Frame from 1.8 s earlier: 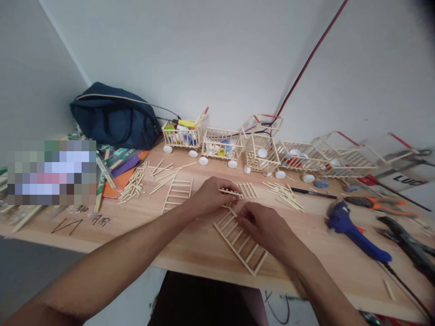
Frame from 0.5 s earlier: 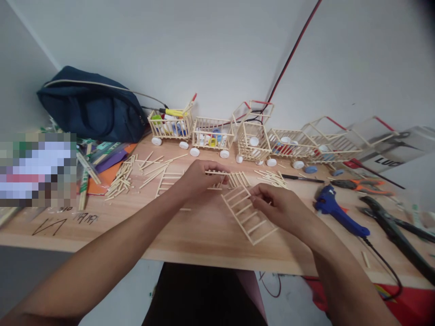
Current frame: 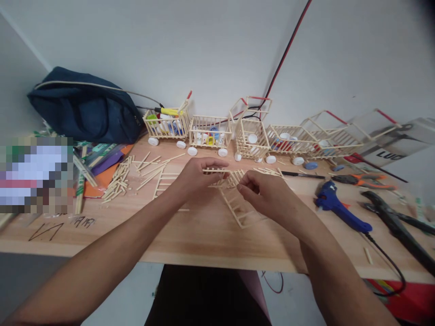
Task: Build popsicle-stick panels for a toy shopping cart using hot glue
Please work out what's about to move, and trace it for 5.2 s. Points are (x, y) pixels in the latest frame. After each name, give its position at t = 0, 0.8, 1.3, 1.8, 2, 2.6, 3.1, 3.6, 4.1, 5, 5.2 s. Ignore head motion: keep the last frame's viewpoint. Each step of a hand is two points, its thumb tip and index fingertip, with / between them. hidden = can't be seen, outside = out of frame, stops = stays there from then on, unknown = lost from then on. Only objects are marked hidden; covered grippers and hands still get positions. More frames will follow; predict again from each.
large ladder-shaped stick panel with a protruding end stick: (241, 201) (252, 203) (250, 203) (246, 193) (243, 191) (252, 189) (272, 182) (301, 171) (283, 172) (318, 177) (286, 195)
small slatted stick panel: (217, 177) (210, 168) (210, 169) (212, 165) (214, 167) (218, 171) (214, 178) (209, 178) (230, 195) (177, 179) (195, 191)
small slatted stick panel: (236, 177) (236, 177) (236, 177) (236, 177) (236, 177) (236, 177) (243, 169) (258, 184) (248, 179) (227, 172) (227, 172)
left hand: (231, 176)/(230, 168) (214, 161)/(221, 159) (213, 162)/(223, 163) (226, 167)/(222, 155) (228, 169)/(222, 157) (225, 174)/(225, 158) (224, 173)/(217, 159) (221, 173)/(219, 161) (247, 189)/(254, 149) (202, 155)/(201, 145) (211, 162)/(216, 146)
right hand: (242, 187)/(243, 194) (253, 186)/(255, 193) (251, 186)/(255, 193) (249, 182)/(250, 187) (246, 181)/(246, 185) (256, 174)/(258, 179) (279, 170)/(283, 178) (314, 161)/(314, 168) (290, 154)/(291, 161) (311, 164)/(308, 170) (284, 171)/(273, 173)

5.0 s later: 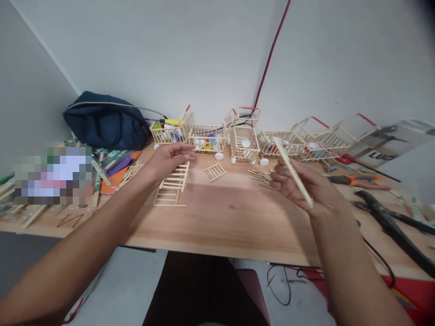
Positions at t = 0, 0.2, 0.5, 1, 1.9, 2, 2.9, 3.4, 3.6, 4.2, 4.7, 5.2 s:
large ladder-shaped stick panel with a protruding end stick: (292, 172) (263, 187) (233, 196) (234, 185) (237, 193) (236, 192) (231, 200) (229, 201) (230, 201) (232, 201) (239, 198) (241, 198)
small slatted stick panel: (176, 177) (190, 187) (212, 194) (221, 183) (215, 176) (215, 176) (214, 181) (214, 181) (214, 182) (215, 182) (203, 177) (211, 181)
left hand: (196, 157)/(196, 149) (203, 162)/(209, 149) (229, 173)/(233, 161) (232, 165)/(228, 165) (221, 172)/(222, 169) (221, 172)/(223, 169) (218, 177)/(223, 175) (216, 176)/(223, 177) (216, 178)/(222, 178) (215, 179)/(223, 178) (210, 167)/(204, 163) (213, 178)/(213, 170)
right hand: (286, 162)/(285, 167) (260, 167)/(254, 169) (235, 177)/(233, 182) (238, 174)/(239, 177) (238, 181)/(239, 183) (236, 182)/(236, 185) (226, 186)/(230, 190) (225, 185)/(230, 190) (226, 186)/(231, 191) (227, 187)/(231, 191) (236, 182)/(240, 188) (238, 182)/(242, 188)

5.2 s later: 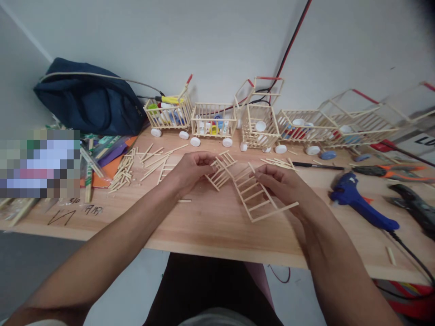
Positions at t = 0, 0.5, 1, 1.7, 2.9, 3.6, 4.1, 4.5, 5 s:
large ladder-shaped stick panel with a protruding end stick: (254, 194) (250, 200) (246, 201) (244, 201) (248, 203) (257, 204) (270, 207) (273, 214) (273, 215)
small slatted stick panel: (218, 174) (217, 171) (219, 173) (222, 175) (225, 178) (217, 185) (224, 190) (226, 192) (220, 194)
left hand: (221, 170)/(221, 160) (226, 169)/(216, 160) (228, 169)/(215, 161) (229, 172)/(232, 168) (231, 176)/(242, 158) (224, 181)/(230, 177) (228, 188)/(233, 186) (229, 189)/(233, 186) (230, 190)/(229, 188)
right hand: (252, 175)/(255, 182) (246, 181)/(249, 187) (241, 182)/(244, 187) (240, 181)/(245, 187) (248, 186)/(255, 193) (255, 186)/(265, 194) (283, 189)/(283, 196) (283, 197)/(288, 209) (343, 200)/(340, 205)

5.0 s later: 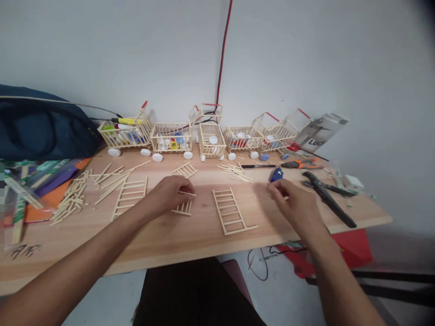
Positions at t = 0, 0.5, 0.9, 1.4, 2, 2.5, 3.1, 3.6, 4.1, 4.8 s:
small slatted stick panel: (184, 203) (192, 200) (190, 196) stops
blue hot glue gun: (277, 176) (280, 184) (294, 179) (274, 183) (238, 190) (241, 189) (239, 192) (236, 192) stops
left hand: (191, 197)/(191, 196) (200, 192)/(202, 193) (201, 189)/(200, 188) (201, 187)/(200, 186) (201, 185)/(199, 184) (200, 186)/(199, 184) stops
right hand: (270, 189)/(271, 193) (284, 190)/(286, 184) (286, 185)/(293, 184) unknown

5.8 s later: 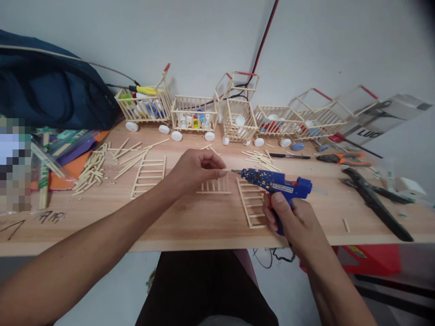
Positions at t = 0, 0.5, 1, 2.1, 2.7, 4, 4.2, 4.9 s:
right hand: (270, 194)/(271, 223) (269, 195)/(273, 223) (269, 197)/(275, 226) (269, 195)/(275, 227) (268, 195)/(275, 227) (267, 195)/(274, 225) (267, 194)/(275, 224) (267, 200)/(277, 230)

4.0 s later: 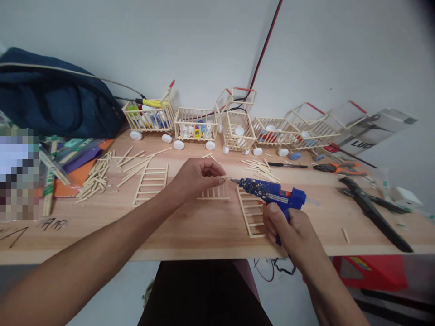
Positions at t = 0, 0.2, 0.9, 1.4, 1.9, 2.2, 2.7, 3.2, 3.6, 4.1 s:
small slatted stick panel: (214, 188) (214, 188) (214, 185) (214, 181) (214, 181) (214, 181) (214, 180) (215, 180) (218, 178) (218, 178)
blue hot glue gun: (273, 195) (274, 195) (275, 200) (275, 203) (275, 203) (276, 203) (277, 202) (292, 204) (293, 209) (285, 201)
left hand: (227, 182)/(223, 177) (228, 182)/(223, 177) (227, 178)/(222, 173) (228, 175)/(222, 169) (227, 175)/(222, 170) (227, 175)/(223, 169) (227, 173)/(222, 168) (228, 172)/(222, 168) stops
right hand: (266, 203)/(274, 234) (267, 203)/(275, 233) (267, 209)/(277, 239) (269, 213)/(280, 244) (268, 212)/(278, 241) (269, 214)/(279, 243) (269, 213)/(279, 243) (271, 221)/(271, 210) (282, 222)/(273, 228) (285, 212)/(273, 233)

